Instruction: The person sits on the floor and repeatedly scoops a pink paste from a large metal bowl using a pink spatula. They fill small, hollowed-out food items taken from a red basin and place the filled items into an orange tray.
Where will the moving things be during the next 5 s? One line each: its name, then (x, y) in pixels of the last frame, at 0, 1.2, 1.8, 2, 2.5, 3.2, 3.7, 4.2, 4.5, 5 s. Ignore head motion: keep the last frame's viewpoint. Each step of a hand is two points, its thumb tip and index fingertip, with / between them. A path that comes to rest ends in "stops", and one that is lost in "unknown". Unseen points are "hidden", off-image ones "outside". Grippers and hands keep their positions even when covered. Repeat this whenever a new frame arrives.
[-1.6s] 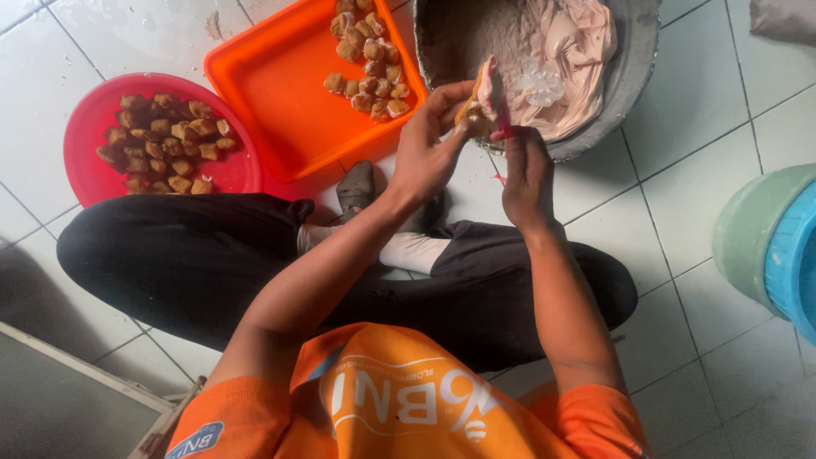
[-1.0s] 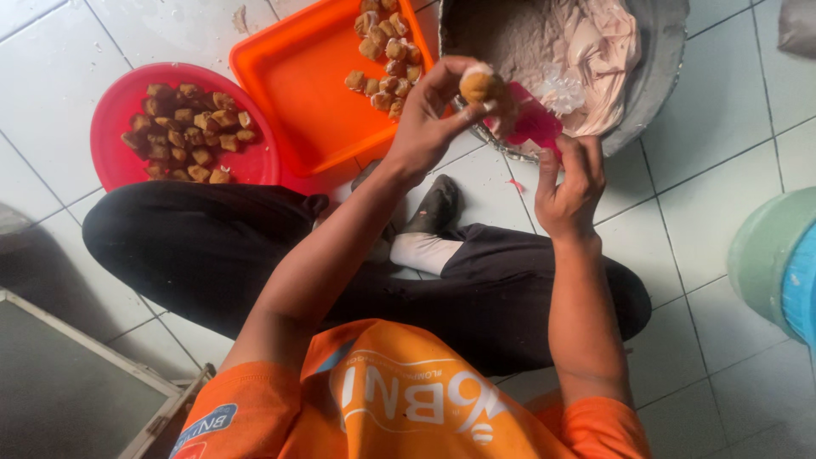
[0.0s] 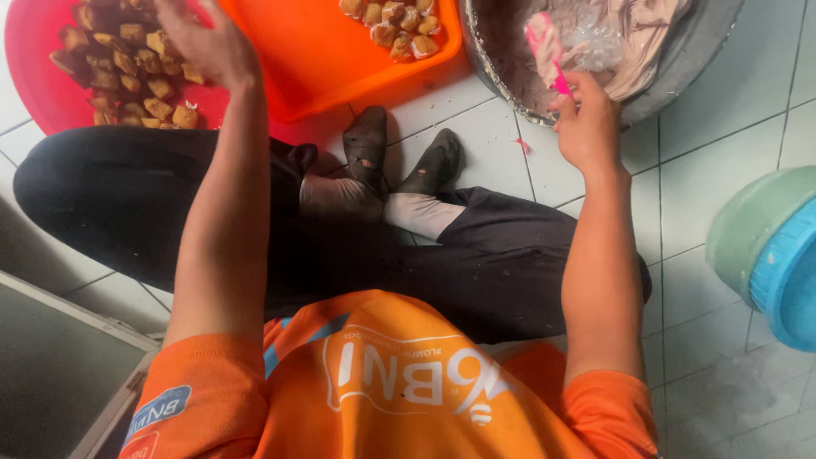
pink spatula: (556, 71) (580, 91) (578, 99) (586, 94) (573, 97) (589, 80) (587, 72) (624, 49) (580, 45) (533, 73)
fried tofu piece: hidden (505, 72) (531, 100) (528, 107) (516, 78) (545, 81) outside outside outside outside
fried tofu piece: (194, 73) (194, 73) (194, 73) (194, 73) (194, 73) (194, 73) (194, 73) (194, 73) (194, 73) (229, 56)
left hand: outside (485, 63)/(494, 62) (534, 103)/(536, 82) (520, 109)/(530, 86) (504, 76)/(510, 73) (525, 107)/(544, 53) (457, 17)/outside outside outside (225, 34)/(222, 51)
right hand: (566, 95)/(563, 78) (550, 100)/(555, 96) (541, 108)/(547, 111) (547, 103)/(552, 104) (550, 104)/(535, 110) (588, 102)/(587, 91) (589, 101)/(601, 95) (618, 81)/(590, 81) (589, 68)/(568, 76) (541, 84)/(532, 72)

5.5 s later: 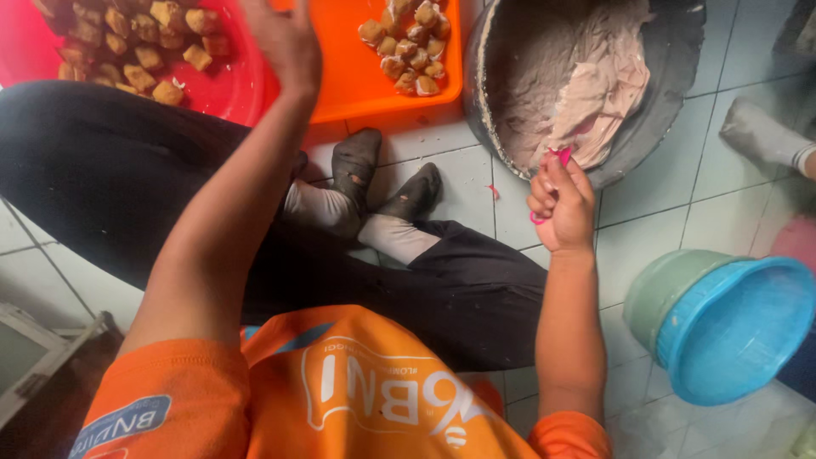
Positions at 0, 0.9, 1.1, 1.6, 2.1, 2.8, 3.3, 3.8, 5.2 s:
pink spatula: (567, 148) (582, 170) (562, 168) (576, 161) (581, 162) (587, 165) (580, 142) (527, 143) (574, 185)
fried tofu piece: (324, 88) (515, 175) (525, 125) (566, 156) (558, 102) (474, 93) hidden hidden hidden
right hand: (553, 158)/(545, 160) (545, 179)/(544, 179) (560, 183)/(531, 183) (569, 186)/(575, 174) (573, 188)/(579, 180) (582, 185)/(564, 182) (581, 170)/(555, 167) (535, 154)/(533, 146) (540, 186)/(540, 180)

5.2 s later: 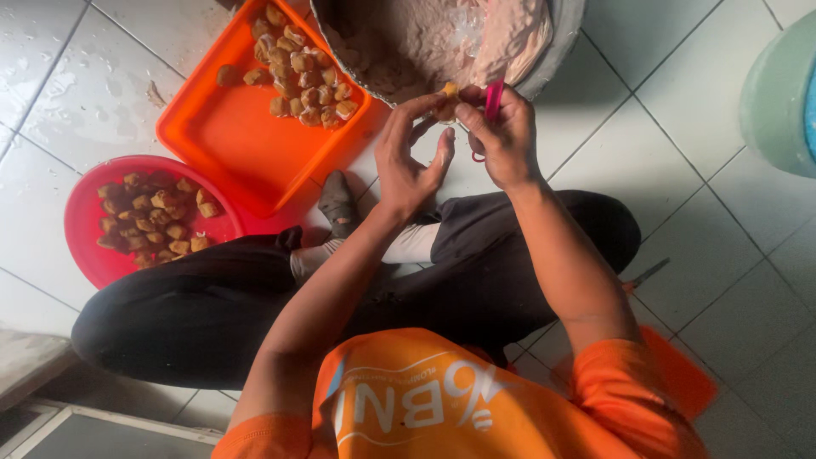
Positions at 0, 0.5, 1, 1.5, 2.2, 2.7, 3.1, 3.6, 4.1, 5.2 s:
pink spatula: (497, 80) (484, 93) (479, 86) (445, 100) (463, 65) (500, 35) (496, 36) (427, 58) (436, 72) (466, 76)
fried tofu piece: (447, 96) (446, 117) (436, 135) (391, 86) (409, 78) (330, 104) hidden hidden hidden hidden
fried tofu piece: hidden hidden hidden (201, 193) (201, 193) (201, 193) (201, 193) (221, 190) (166, 199) (427, 110)
left hand: (450, 132)/(439, 97) (444, 124)/(437, 111) (421, 132)/(426, 122) (391, 91)/(389, 89) (415, 101)/(402, 57) (340, 97)/(346, 101) unknown
right hand: (462, 110)/(464, 103) (449, 124)/(461, 98) (458, 121)/(471, 100) (465, 111)/(445, 132) (473, 95)/(484, 83) (509, 66)/(507, 58) (493, 79)/(483, 68) (438, 63)/(434, 57) (455, 85)/(448, 81) (430, 122)/(443, 109)

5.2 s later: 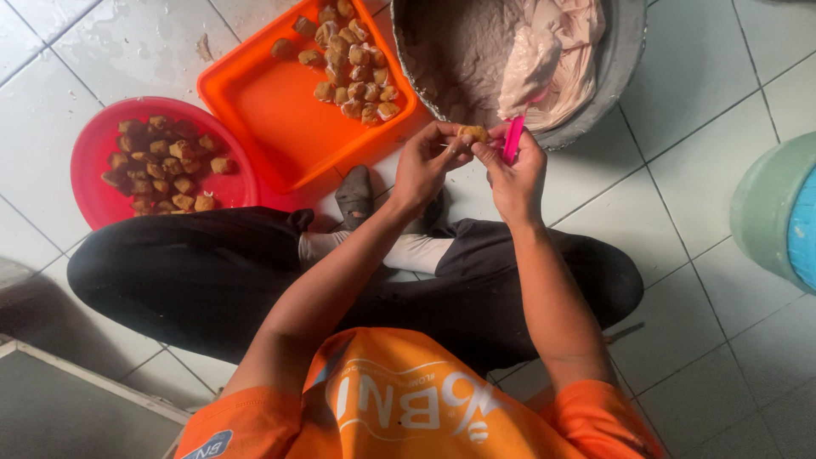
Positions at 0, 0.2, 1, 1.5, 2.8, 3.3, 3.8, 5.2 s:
pink spatula: (520, 115) (521, 119) (532, 115) (491, 108) (574, 98) (474, 100) (476, 98) (547, 115)
fried tofu piece: (473, 135) (472, 133) (477, 121) (451, 96) hidden hidden hidden hidden
fried tofu piece: (222, 164) (222, 164) (222, 164) (222, 164) (222, 164) (228, 155) (220, 74) (505, 132)
left hand: (464, 136)/(468, 130) (472, 135)/(470, 137) (462, 117)/(472, 116) (442, 97)/(448, 86) unknown
right hand: (475, 147)/(490, 139) (468, 148)/(485, 131) (501, 137)/(499, 139) (507, 137)/(503, 132) (574, 127)/(538, 134) (493, 111)/(488, 101) (492, 116)/(483, 106) (502, 141)/(507, 134)

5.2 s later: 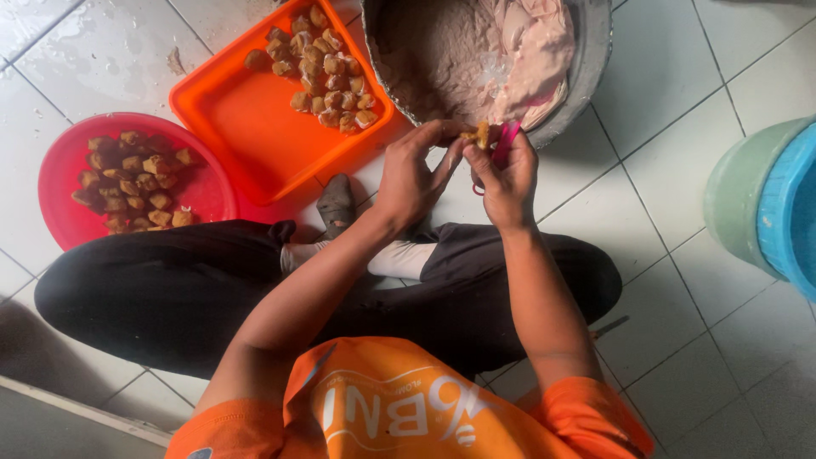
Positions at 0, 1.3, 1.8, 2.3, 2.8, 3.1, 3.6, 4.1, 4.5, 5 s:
pink spatula: (518, 117) (470, 116) (476, 103) (493, 92) (452, 112) (463, 125) (523, 110) (500, 117) (491, 131) (474, 134)
fried tofu piece: (478, 135) (432, 97) (367, 78) (277, 85) hidden hidden hidden hidden hidden hidden
fried tofu piece: hidden hidden hidden hidden hidden hidden (158, 163) (142, 122) (464, 153) (444, 177)
left hand: (460, 146)/(459, 132) (419, 109)/(430, 96) (377, 98)/(369, 79) (259, 84)/(235, 73) (210, 159)/(204, 158) (200, 158)/(190, 167) (158, 147)/(132, 164) (150, 109)/(132, 119) (449, 173)/(452, 148) (429, 172)/(442, 158)
right hand: (475, 145)/(480, 138) (488, 136)/(483, 139) (491, 127)/(495, 128) (500, 120)/(484, 127) (469, 127)/(459, 117) (482, 132)/(468, 125) (523, 131)/(518, 122) (490, 136)/(490, 142) (463, 156)/(474, 152) (459, 176)/(463, 165)

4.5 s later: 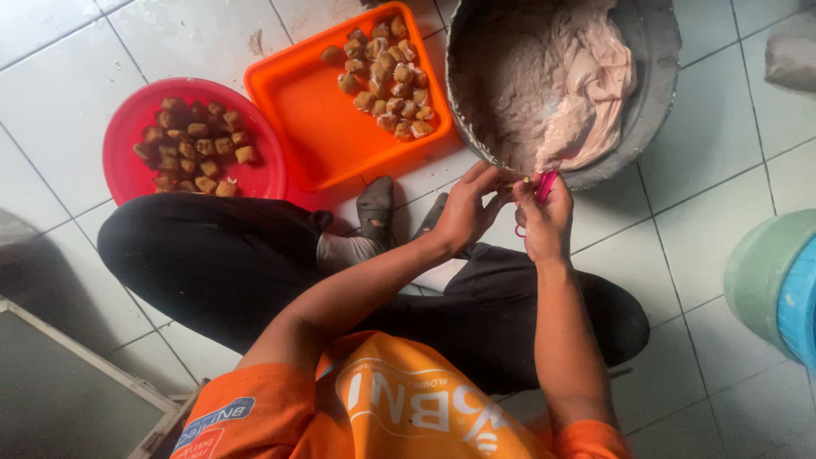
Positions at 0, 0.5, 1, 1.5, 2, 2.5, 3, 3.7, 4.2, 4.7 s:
pink spatula: (551, 168) (534, 167) (520, 173) (529, 164) (537, 171) (503, 163) (537, 161) (525, 129) (515, 147) (537, 149)
fried tofu piece: (520, 184) (496, 202) (478, 139) (500, 148) (489, 151) (462, 129) (377, 109) hidden hidden hidden
fried tofu piece: (246, 154) (246, 154) (246, 154) (246, 154) (246, 154) (246, 154) (246, 154) (261, 143) (230, 119) (507, 176)
left hand: (501, 199)/(511, 177) (483, 194)/(497, 184) (470, 147)/(474, 146) (482, 160)/(497, 141) (490, 169)/(495, 128) (466, 146)/(470, 110) (382, 106)/(374, 105) (268, 140)/(256, 143) (243, 114)/(226, 117) (494, 186)/(499, 162)
right hand: (520, 186)/(530, 184) (513, 203)/(516, 194) (529, 184)/(502, 196) (533, 184)/(530, 173) (537, 188)/(548, 183) (514, 189)/(504, 187) (540, 179)/(521, 183) (538, 140)/(535, 131) (531, 158)/(523, 149) (520, 167)/(520, 165)

